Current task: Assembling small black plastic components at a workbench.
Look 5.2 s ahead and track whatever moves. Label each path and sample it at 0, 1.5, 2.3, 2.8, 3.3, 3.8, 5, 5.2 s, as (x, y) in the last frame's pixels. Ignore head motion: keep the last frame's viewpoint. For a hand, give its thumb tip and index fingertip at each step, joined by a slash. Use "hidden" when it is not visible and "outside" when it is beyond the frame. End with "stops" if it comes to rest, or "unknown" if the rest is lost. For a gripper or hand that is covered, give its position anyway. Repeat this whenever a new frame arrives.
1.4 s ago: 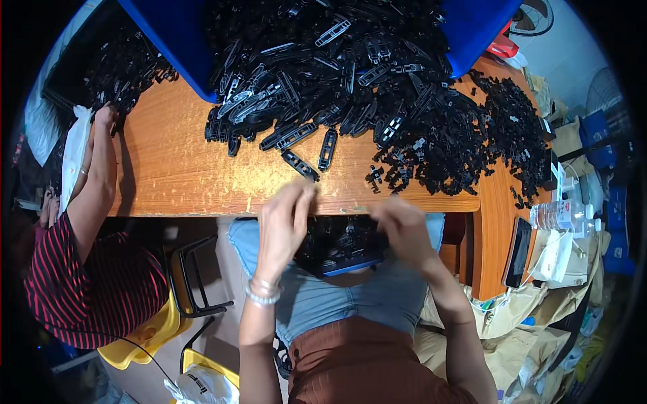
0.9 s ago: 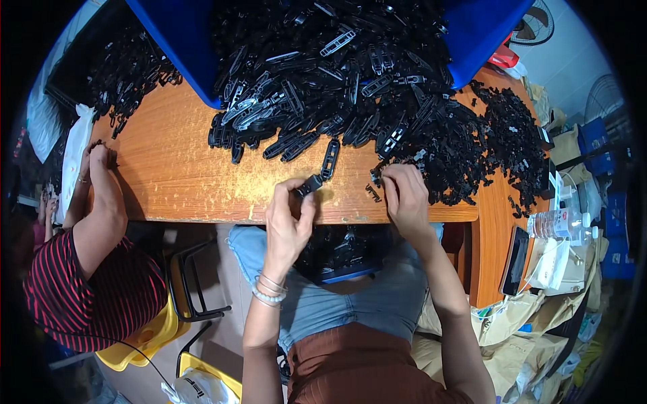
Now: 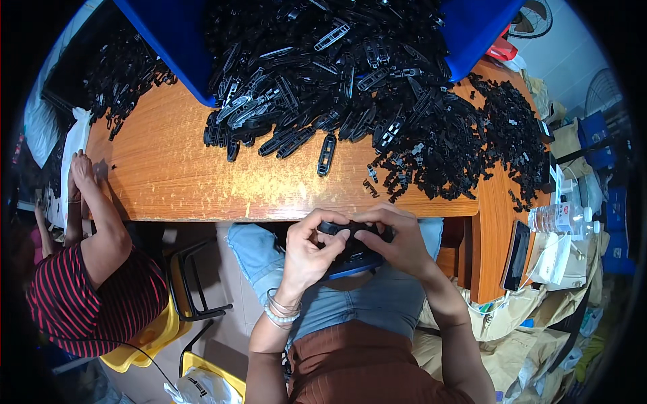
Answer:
black oblong plastic housing: (327, 155) (333, 228) hidden hidden hidden hidden hidden hidden
black oblong plastic housing: (295, 142) (295, 142) (295, 142) (304, 184) (343, 212) (345, 224) hidden hidden
black oblong plastic housing: hidden (277, 141) (277, 141) (277, 141) (277, 141) (277, 141) (296, 151) (329, 175)
small black plastic clip: hidden (372, 174) (372, 174) (362, 168) (364, 205) hidden hidden hidden
left hand: (345, 232)/(344, 220) (343, 236)/(339, 215) (308, 172)/(303, 161) (311, 187)/(304, 177) (346, 222)/(342, 207) (354, 234)/(353, 214) (293, 159)/(288, 149) (326, 185)/(323, 171)
right hand: (360, 235)/(357, 218) (362, 230)/(356, 222) (370, 236)/(367, 226) (366, 171)/(365, 165) (372, 208)/(370, 198) (373, 218)/(370, 212) (390, 158)/(393, 158) (391, 161)/(389, 162)

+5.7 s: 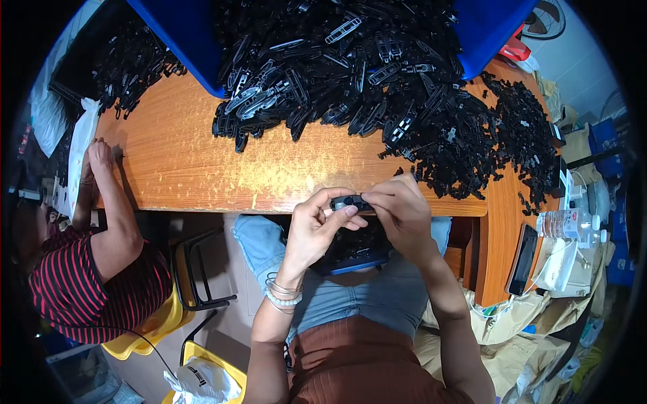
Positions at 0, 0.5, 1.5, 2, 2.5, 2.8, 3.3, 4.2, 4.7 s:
black oblong plastic housing: hidden hidden (361, 134) (339, 175) (367, 201) (357, 209) (366, 219) hidden hidden
black oblong plastic housing: hidden hidden hidden hidden hidden hidden hidden (342, 156) (345, 204)
small black plastic clip: hidden hidden hidden hidden hidden hidden hidden (385, 174) (350, 193)
left hand: (352, 210)/(353, 193) (355, 218)/(352, 209) (359, 153)/(350, 145) (339, 183)/(335, 170) (356, 208)/(353, 185) (362, 217)/(357, 199) (364, 225)/(362, 216) (351, 165)/(341, 156) (351, 212)/(348, 197)
right hand: (373, 203)/(367, 197) (369, 219)/(369, 203) (392, 159)/(392, 151) (383, 162)/(385, 155) (377, 193)/(374, 178) (387, 209)/(380, 203) (381, 227)/(379, 213) (389, 171)/(388, 167) (367, 196)/(362, 190)

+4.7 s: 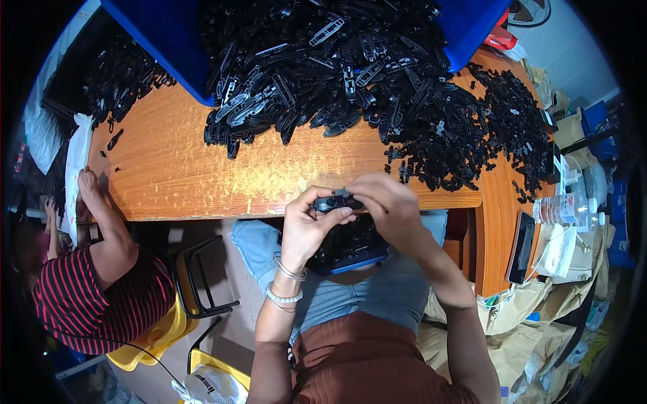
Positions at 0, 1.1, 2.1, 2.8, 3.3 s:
black oblong plastic housing: (342, 125) (350, 120) (348, 209) hidden hidden
left hand: (345, 210)/(341, 197) (342, 135)/(338, 122) (354, 215)/(349, 198) (343, 125)/(344, 111) (325, 165)/(329, 149)
right hand: (359, 194)/(354, 188) (387, 174)/(391, 173) (374, 209)/(377, 198) (398, 159)/(393, 148) (380, 168)/(383, 163)

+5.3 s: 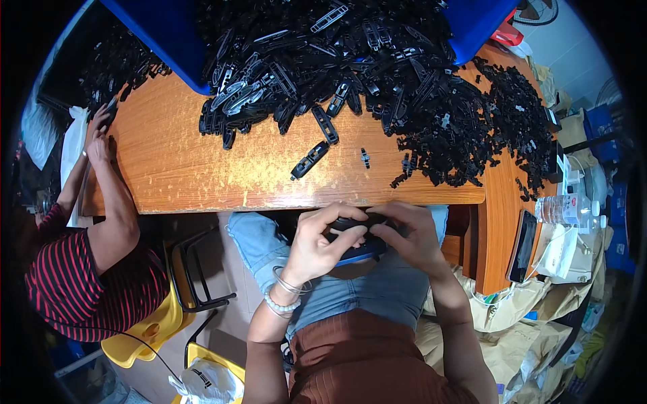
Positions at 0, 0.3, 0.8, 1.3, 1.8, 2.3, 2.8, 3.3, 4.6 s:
black oblong plastic housing: (310, 160) (316, 157) (311, 175) (346, 201) (345, 209) hidden hidden hidden hidden
black oblong plastic housing: (325, 124) (325, 124) (325, 124) (325, 124) (325, 124) (328, 123) (338, 182) (353, 211) hidden
small black plastic clip: hidden hidden hidden hidden hidden (399, 181) (384, 183) hidden hidden
left hand: (360, 228)/(362, 217) (314, 180)/(306, 170) (312, 181)/(305, 173) (347, 210)/(346, 192) (348, 217)/(345, 202) (328, 144)/(333, 130) (340, 187)/(331, 177) (362, 219)/(356, 193) (263, 65)/(246, 43)
right hand: (376, 229)/(372, 210) (359, 191)/(356, 180) (369, 153)/(366, 146) (374, 192)/(368, 183) (367, 216)/(365, 200) (397, 204)/(390, 191) (391, 195)/(391, 189) (375, 210)/(372, 202) (311, 204)/(301, 185)

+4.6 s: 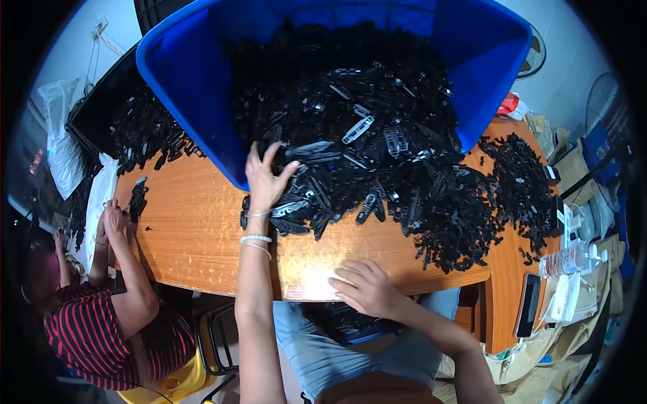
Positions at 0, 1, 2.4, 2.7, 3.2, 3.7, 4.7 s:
black oblong plastic housing: hidden hidden (271, 269) (275, 266) (244, 265) (380, 294) (398, 299)
left hand: (294, 164)/(278, 142) (291, 159)/(280, 145) (207, 206)/(228, 199) (257, 256)/(251, 260) (236, 256)/(237, 262) (377, 302)/(375, 289) (400, 304)/(386, 273)
right hand: (341, 294)/(333, 279) (301, 294)/(284, 283) (306, 292)/(292, 273) (316, 302)/(302, 277) (422, 258)/(419, 253) (419, 255)/(415, 248) (415, 299)/(411, 291)

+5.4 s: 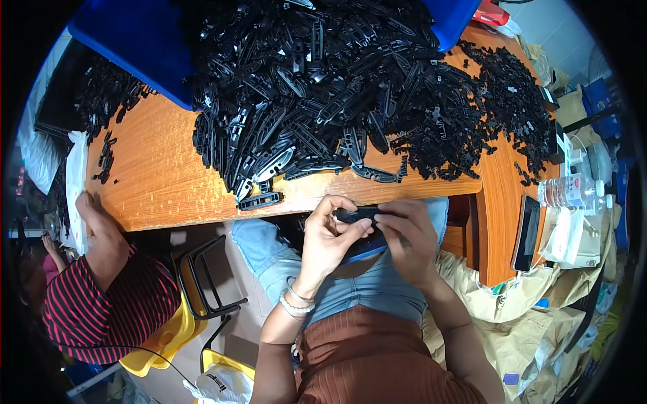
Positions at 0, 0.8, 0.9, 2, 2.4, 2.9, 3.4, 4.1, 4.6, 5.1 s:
black oblong plastic housing: (374, 174) (379, 180) (379, 181) (353, 209) (357, 215) hidden hidden hidden hidden hidden
black oblong plastic housing: hidden hidden hidden (325, 162) (325, 162) (326, 160) (342, 198) (343, 218) hidden hidden
black oblong plastic housing: (260, 201) (260, 201) (260, 201) (260, 201) (260, 201) (260, 201) (260, 201) (260, 201) (260, 201) (276, 215)
small black plastic clip: hidden hidden hidden (393, 163) (393, 163) (386, 162) (379, 190) hidden hidden hidden
left hand: (366, 225)/(355, 209) (363, 189)/(371, 170) (363, 190)/(370, 173) (364, 215)/(362, 199) (358, 221)/(361, 205) (324, 172)/(318, 152) (344, 207)/(337, 195) (352, 225)/(355, 210) (306, 231)/(300, 215) (276, 221)/(266, 209)
right hand: (387, 222)/(385, 206) (406, 170)/(408, 170) (404, 169)/(407, 171) (379, 209)/(373, 203) (372, 223)/(370, 207) (396, 167)/(397, 158) (388, 200)/(390, 194) (370, 220)/(364, 212) (377, 227)/(373, 221) (408, 181)/(414, 176)

